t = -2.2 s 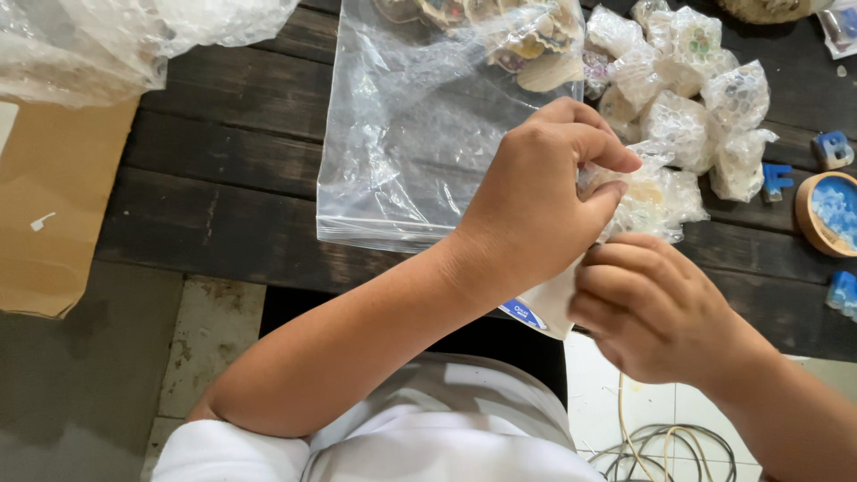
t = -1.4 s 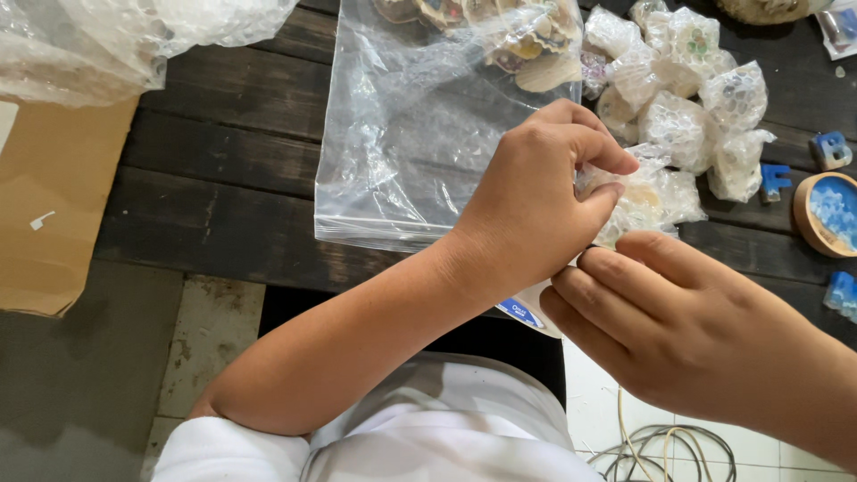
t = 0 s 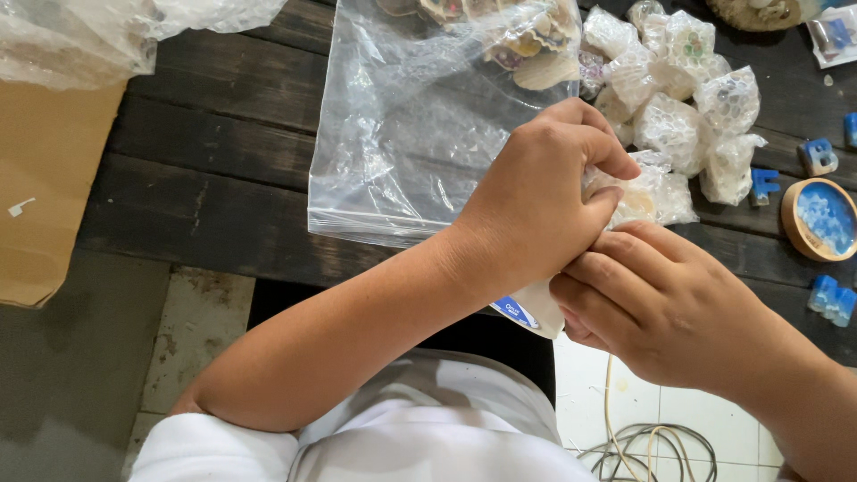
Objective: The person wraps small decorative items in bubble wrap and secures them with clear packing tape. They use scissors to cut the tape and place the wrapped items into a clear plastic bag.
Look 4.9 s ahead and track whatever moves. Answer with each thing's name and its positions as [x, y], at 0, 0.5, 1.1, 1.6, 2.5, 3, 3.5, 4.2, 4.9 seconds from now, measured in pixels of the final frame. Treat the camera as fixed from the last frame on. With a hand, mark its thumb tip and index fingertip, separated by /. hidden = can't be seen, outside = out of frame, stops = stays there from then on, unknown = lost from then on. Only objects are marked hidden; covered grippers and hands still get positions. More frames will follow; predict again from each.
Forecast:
bubble-wrapped yellow-green shell: [635, 198] [630, 198] [624, 196] [609, 174] [675, 187] [657, 180] [644, 188] [653, 216] [713, 209]
roll of clear packing tape: [533, 303] [530, 297] [538, 286] [538, 286] [557, 275] [565, 271] [557, 270] [552, 284] [565, 301]
left hand: [609, 183]/[630, 184] [605, 180]/[628, 183] [600, 179]/[618, 179] [585, 165]/[608, 149] [621, 201]/[624, 166] [615, 181]/[617, 151] [600, 187]/[612, 161] [625, 201]/[638, 170] [667, 201]/[679, 165]
right hand: [562, 299]/[558, 279] [570, 299]/[556, 290] [557, 317]/[559, 299] [623, 272]/[613, 267] [592, 301]/[591, 295] [606, 269]/[593, 267] [597, 260]/[598, 271] [625, 255]/[639, 234] [599, 267]/[622, 220]

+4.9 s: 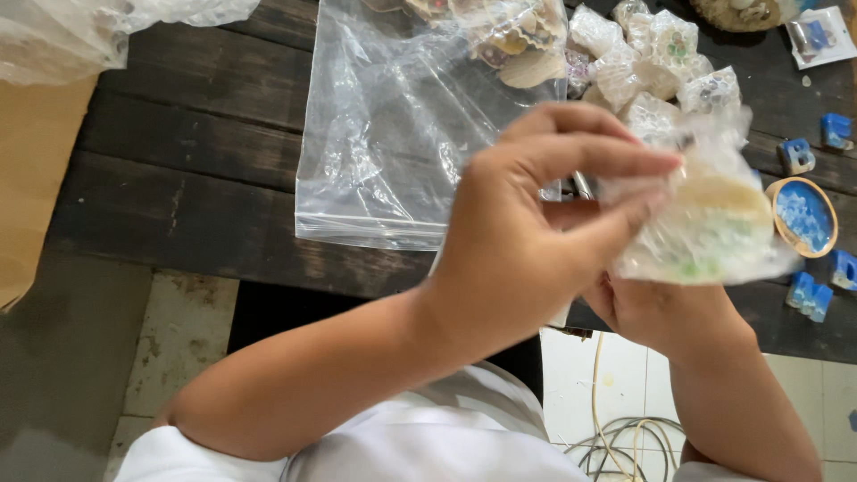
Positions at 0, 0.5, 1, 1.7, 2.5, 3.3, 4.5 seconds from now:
bubble-wrapped yellow-green shell: [699, 214] [675, 200] [665, 193] [676, 204] [658, 182] [649, 201] [601, 188]
roll of clear packing tape: [554, 303] [541, 296] [539, 292] [544, 297] [538, 299] [540, 298] [530, 289]
left hand: [655, 206]/[667, 170] [635, 181]/[636, 153] [624, 179]/[629, 148] [635, 185]/[639, 159] [610, 177]/[624, 151] [614, 191]/[644, 175] [579, 172]/[601, 156]
right hand: [588, 268]/[610, 222] [595, 270]/[598, 245] [599, 266]/[587, 257] [609, 272]/[595, 268] [578, 292]/[573, 284] [576, 292]/[569, 278] [568, 276]/[558, 263]

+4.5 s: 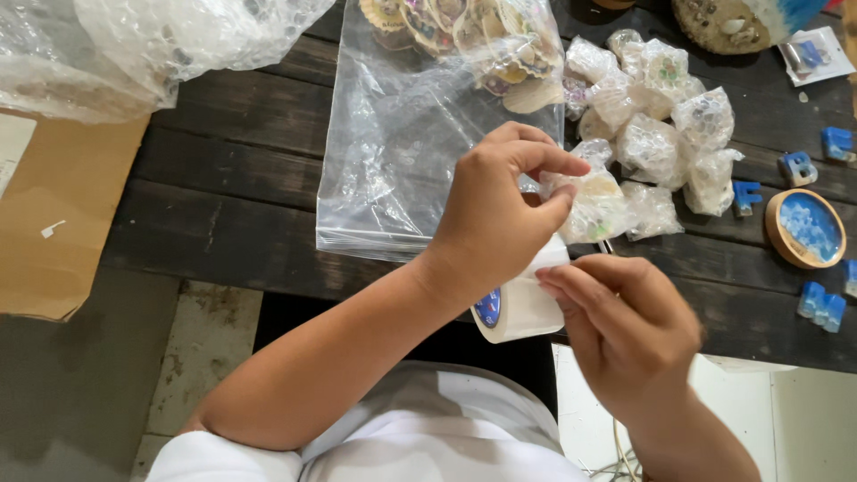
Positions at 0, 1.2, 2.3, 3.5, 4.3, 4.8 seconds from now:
bubble-wrapped yellow-green shell: [589, 201] [583, 190] [513, 180] [493, 182] [485, 167] [455, 159]
roll of clear packing tape: [522, 292] [526, 289] [506, 270] [497, 262] [498, 244] [494, 230]
left hand: [569, 187]/[587, 172] [560, 176]/[585, 160] [489, 192]/[528, 189] [473, 195]/[484, 194] [454, 181]/[465, 164] [440, 162]/[461, 146]
right hand: [560, 281]/[550, 270] [540, 304]/[552, 295] [541, 228]/[536, 216] [529, 152]/[499, 157] [559, 173]/[529, 146] [486, 279]/[511, 161]

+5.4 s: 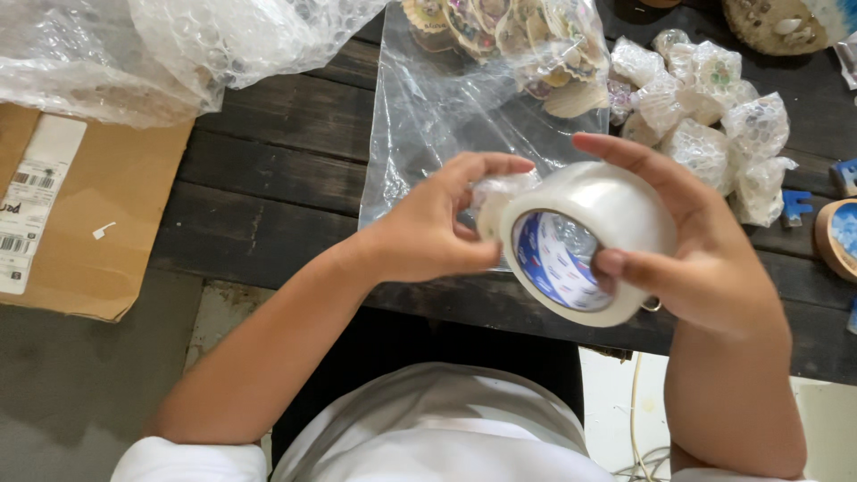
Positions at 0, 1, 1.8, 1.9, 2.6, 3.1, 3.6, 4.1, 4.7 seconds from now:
bubble-wrapped yellow-green shell: [498, 198] [493, 209] [489, 199] [491, 199] [521, 128] [532, 136] [551, 169] [562, 184] [561, 173]
roll of clear packing tape: [587, 244] [576, 261] [542, 274] [542, 275] [554, 248] [548, 241] [554, 253] [538, 274] [564, 255]
left hand: [506, 251]/[531, 170] [513, 231]/[524, 185] [506, 202]/[492, 198] [507, 199]/[494, 201] [507, 95]/[488, 100] [527, 103]/[513, 62] [550, 142]/[564, 137] [592, 191]/[608, 122] [591, 222]/[589, 123]
right hand: [596, 257]/[579, 145] [572, 244]/[546, 190] [511, 309]/[544, 209] [513, 301]/[543, 216] [556, 246]/[562, 198] [548, 237]/[597, 188] [579, 216]/[590, 211] [576, 234]/[604, 143] [552, 268]/[610, 189]

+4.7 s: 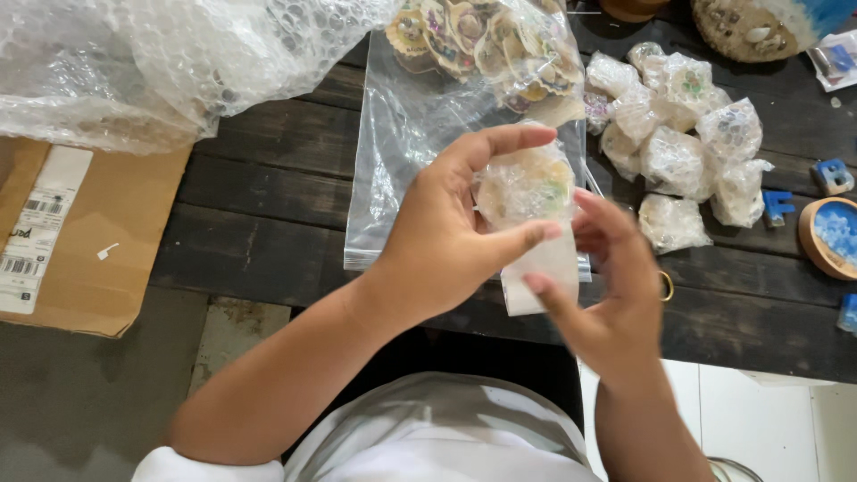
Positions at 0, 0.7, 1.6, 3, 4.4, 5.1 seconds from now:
bubble-wrapped yellow-green shell: [528, 185] [540, 150] [544, 147] [550, 140] [531, 137] [536, 149]
roll of clear packing tape: [541, 262] [534, 243] [515, 246] [515, 241] [528, 225] [528, 225]
gold-handled scissors: [614, 242] [614, 242] [628, 281] [643, 235] [634, 202] [588, 209]
left hand: [557, 229]/[550, 138] [571, 188]/[555, 94] [553, 186]/[590, 103] [561, 183]/[600, 95] [546, 177]/[514, 91] [506, 181]/[500, 111]
right hand: [530, 275]/[579, 198] [554, 234]/[583, 187] [635, 334]/[662, 361] [711, 319]/[698, 235] [675, 246]/[677, 224] [579, 250]/[609, 257]

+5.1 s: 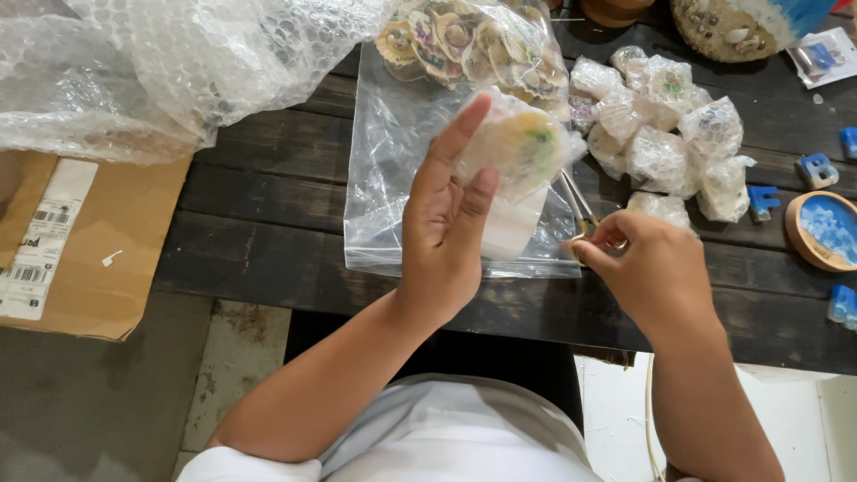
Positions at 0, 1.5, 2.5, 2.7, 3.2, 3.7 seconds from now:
bubble-wrapped yellow-green shell: [517, 145] [557, 170] [714, 197] stops
roll of clear packing tape: [509, 220] [509, 220] [502, 204] [515, 219] [676, 294] [709, 293]
gold-handled scissors: [578, 206] [562, 199] stops
large bubble wrap sheet: [161, 75] [161, 75] [161, 75] [161, 75] [161, 75] [122, 61]
left hand: [489, 176]/[482, 109] [536, 191]/[540, 122] [509, 259]/[495, 233] [521, 281]/[506, 256] [317, 217]/[323, 183] [163, 40]/[147, 41]
right hand: [571, 246]/[600, 252] [553, 211]/[601, 131] [733, 208]/[735, 212] [523, 288]/[536, 250] [671, 357]/[678, 331] [688, 323]/[723, 276]

